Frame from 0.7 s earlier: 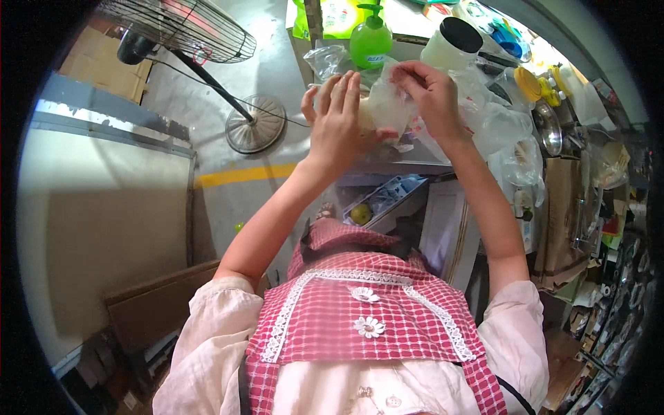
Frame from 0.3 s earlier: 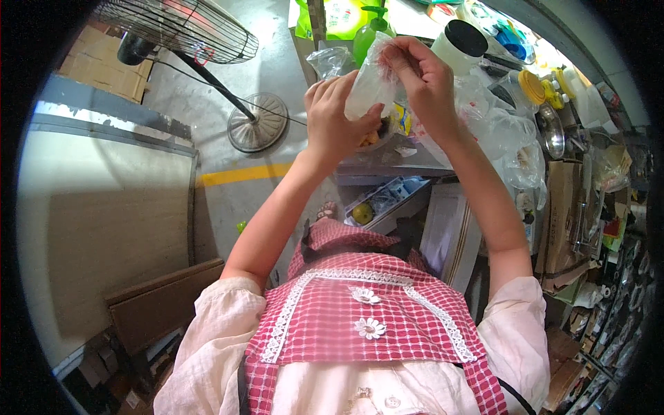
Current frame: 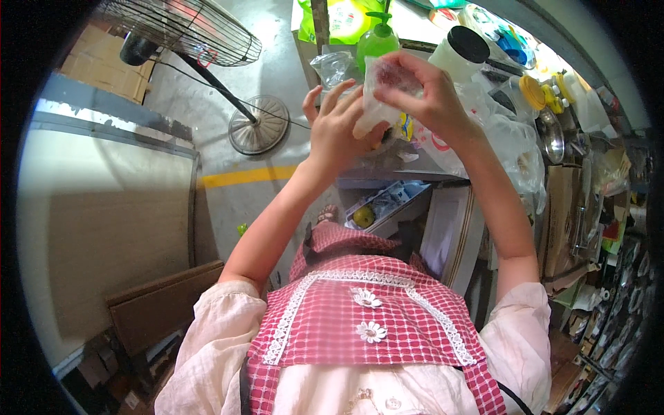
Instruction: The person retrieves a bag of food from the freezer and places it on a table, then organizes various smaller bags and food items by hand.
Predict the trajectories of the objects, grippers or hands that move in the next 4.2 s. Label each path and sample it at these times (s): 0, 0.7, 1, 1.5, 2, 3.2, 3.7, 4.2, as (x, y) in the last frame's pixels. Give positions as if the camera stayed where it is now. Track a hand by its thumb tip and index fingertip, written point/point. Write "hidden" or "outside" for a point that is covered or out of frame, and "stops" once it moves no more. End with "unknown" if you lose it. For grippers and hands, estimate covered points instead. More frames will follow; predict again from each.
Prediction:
clear plastic bag: (380, 93) (401, 115) (359, 87) (232, 132) (337, 206) (359, 189) (360, 192) (330, 191)
small plastic scrap: (409, 158) (409, 158) (409, 158) (411, 166) (413, 174) hidden hidden hidden
left hand: (382, 126)/(373, 102) (386, 133)/(382, 128) (381, 122)/(373, 119) (253, 146)/(251, 133) (331, 215)/(334, 198) (359, 194)/(368, 173) (349, 206)/(359, 176) (303, 217)/(326, 176)
right hand: (383, 84)/(380, 71) (406, 116)/(397, 82) (436, 156)/(441, 137) (428, 157)/(424, 139) (414, 168)/(410, 154) (378, 186)/(363, 176) (404, 198)/(393, 189) (405, 197)/(397, 186)

